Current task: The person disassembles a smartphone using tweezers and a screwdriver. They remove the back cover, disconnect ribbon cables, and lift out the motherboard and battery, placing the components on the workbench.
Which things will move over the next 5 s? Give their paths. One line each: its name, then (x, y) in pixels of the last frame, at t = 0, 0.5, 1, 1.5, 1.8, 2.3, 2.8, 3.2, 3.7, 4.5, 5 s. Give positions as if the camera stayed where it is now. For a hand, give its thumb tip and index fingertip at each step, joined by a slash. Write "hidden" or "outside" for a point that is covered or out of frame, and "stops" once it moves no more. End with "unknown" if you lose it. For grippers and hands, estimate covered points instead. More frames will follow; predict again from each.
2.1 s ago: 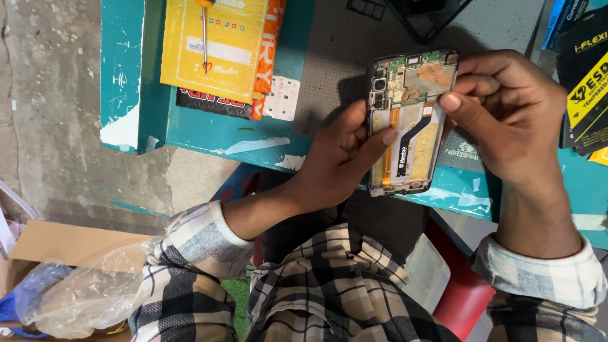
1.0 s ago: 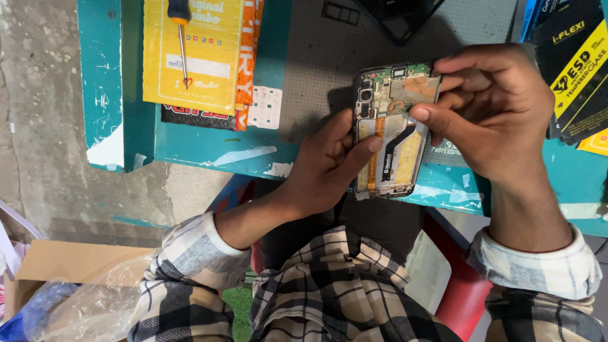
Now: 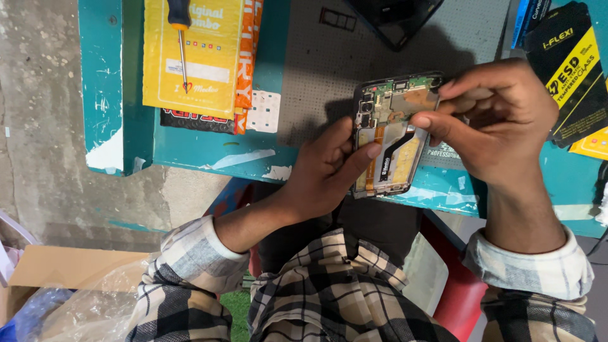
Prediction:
opened smartphone chassis: (393, 136) (398, 139) (404, 145) (405, 148) (402, 146) (401, 147) (394, 143) (393, 145) (392, 143) (344, 115) (350, 119)
left hand: (375, 148)/(365, 149) (375, 156)/(368, 151) (378, 162)/(372, 159) (382, 166)/(388, 146) (379, 163)/(373, 158) (376, 163)/(370, 159) (377, 158)/(370, 153) (378, 158)/(375, 150) (376, 153)/(371, 149) (326, 125)/(328, 100) (334, 127)/(340, 109)
right hand: (423, 112)/(456, 86) (434, 112)/(470, 83) (455, 96)/(457, 84) (455, 97)/(461, 89) (451, 95)/(453, 87) (453, 98)/(445, 91) (437, 88)/(443, 68) (423, 95)/(434, 83) (422, 90)/(441, 78) (541, 60)/(548, 38) (482, 65)/(504, 68)

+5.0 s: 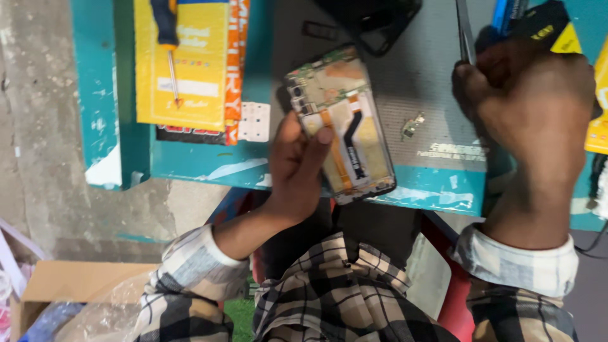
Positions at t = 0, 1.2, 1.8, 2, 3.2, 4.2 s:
opened smartphone chassis: (340, 124) (371, 131) (378, 138) (380, 138) (371, 134) (369, 131)
metal tweezers: (465, 40) (425, 129) (394, 145) (391, 144) (413, 119) (404, 117)
left hand: (324, 133)/(330, 115) (357, 144)/(355, 136) (367, 157)/(360, 145) (368, 157)/(359, 146) (357, 144)/(361, 120) (357, 143)/(359, 124)
right hand: (467, 65)/(488, 67) (398, 122)/(402, 108) (381, 132)/(386, 120) (381, 132)/(386, 120) (397, 116)/(406, 97) (392, 114)/(402, 100)

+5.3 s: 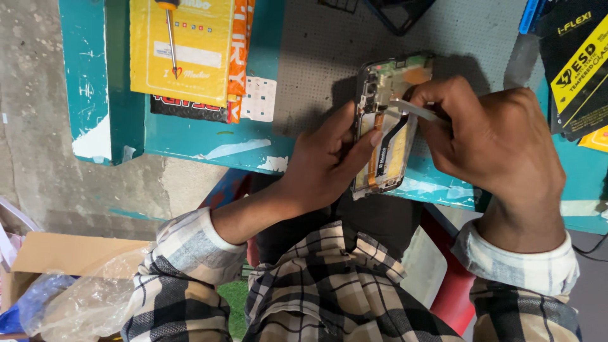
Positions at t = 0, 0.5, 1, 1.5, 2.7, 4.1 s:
metal tweezers: (423, 113) (427, 117) (510, 82) (523, 118) (513, 134) (429, 189)
left hand: (375, 139)/(375, 113) (370, 133)/(372, 122) (370, 125)/(376, 100) (372, 129)/(371, 115) (371, 134)/(368, 121) (373, 140)/(373, 104)
right hand: (427, 110)/(431, 98) (426, 119)/(429, 99) (458, 86)/(447, 85) (595, 115)/(529, 89) (567, 95)/(516, 107) (437, 208)/(394, 176)

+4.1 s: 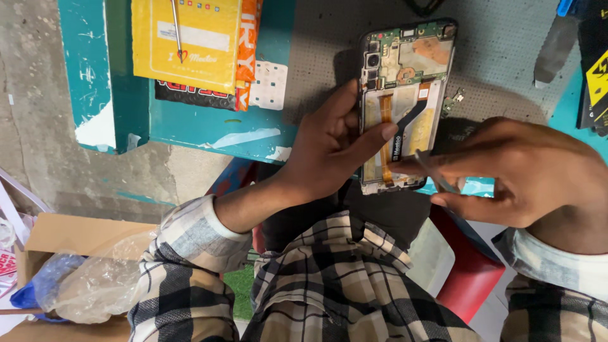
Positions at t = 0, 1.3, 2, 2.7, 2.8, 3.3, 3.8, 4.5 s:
opened smartphone chassis: (404, 107) (400, 108) (406, 106) (406, 107) (406, 107) (409, 119) stops
metal tweezers: (442, 182) (531, 96) (490, 150) (489, 149) (511, 143) (568, 61) (572, 78) (574, 93)
left hand: (387, 131)/(388, 92) (386, 136)/(388, 82) (391, 133)/(394, 93) (389, 134)/(390, 103) (391, 133)/(392, 103) (391, 143)/(396, 103) (390, 145)/(395, 105) (392, 148)/(396, 100)
right hand: (450, 202)/(406, 168) (518, 114)/(521, 113) (447, 156)/(494, 160) (452, 153)/(500, 153) (476, 143)/(503, 131) (603, 63)/(560, 83) (589, 77)/outside (565, 93)/(556, 91)

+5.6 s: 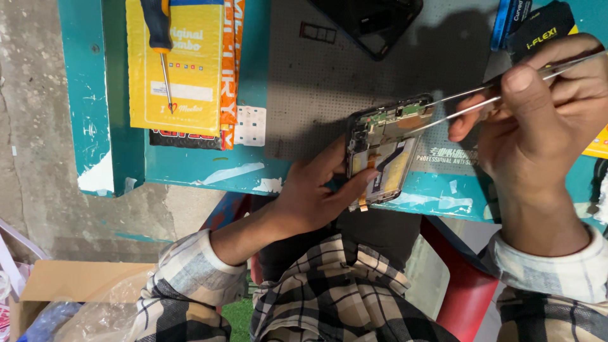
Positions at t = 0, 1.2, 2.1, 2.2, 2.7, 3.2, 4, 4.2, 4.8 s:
opened smartphone chassis: (385, 152) (380, 149) (345, 130) (346, 131) (354, 133) (361, 133) (366, 133) stops
green phone motherboard: (390, 126) (389, 118) (457, 39) (452, 43) (446, 42) (439, 31) (435, 34) stops
metal tweezers: (503, 89) (500, 85) (535, 20) (535, 19) (526, 15) outside (503, 60) (519, 68) (502, 76)
left hand: (370, 179)/(365, 130) (367, 170)/(370, 131) (341, 157)/(337, 133) (341, 157)/(339, 132) (349, 155)/(350, 130) (355, 152)/(355, 126) (357, 156)/(356, 124) (361, 158)/(359, 136) (360, 161)/(358, 123)
right hand: (522, 75)/(522, 84) (509, 74)/(496, 91) (576, 20)/(547, 33) (566, 15)/(542, 23) outside/(530, 11) (568, 3)/(547, 7) (503, 60)/(508, 63) (542, 35)/(513, 48) (534, 26)/(494, 54)

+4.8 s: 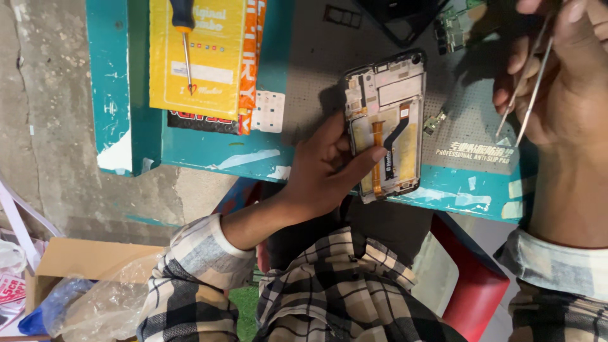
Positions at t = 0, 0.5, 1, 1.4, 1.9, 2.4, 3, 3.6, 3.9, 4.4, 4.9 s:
opened smartphone chassis: (385, 126) (383, 146) (390, 128) (395, 119) (401, 116) (425, 117) (429, 118) (420, 108) (417, 97) (416, 97) (411, 98)
metal tweezers: (534, 71) (511, 73) (543, 37) (485, 80) (474, 86) (462, 67) (463, 69) (480, 75) (506, 75) (508, 83) (501, 91)
left hand: (377, 154)/(378, 114) (364, 157)/(373, 115) (373, 151)/(379, 112) (380, 152)/(380, 112) (385, 164)/(387, 119) (389, 185)/(383, 109) (390, 188)/(389, 117) (383, 174)/(379, 108) (372, 151)/(373, 98) (373, 147)/(373, 96) (370, 146)/(373, 90)
right hand: (574, 18)/(526, 47) (523, 29)/(501, 41) (497, 82)/(494, 87) (432, 115)/(442, 100) (434, 115)/(436, 106) (442, 98)/(425, 91) (443, 98)/(425, 93) (447, 90)/(438, 92) (451, 90)/(450, 88) (445, 96)/(451, 94) (442, 103)/(445, 93)

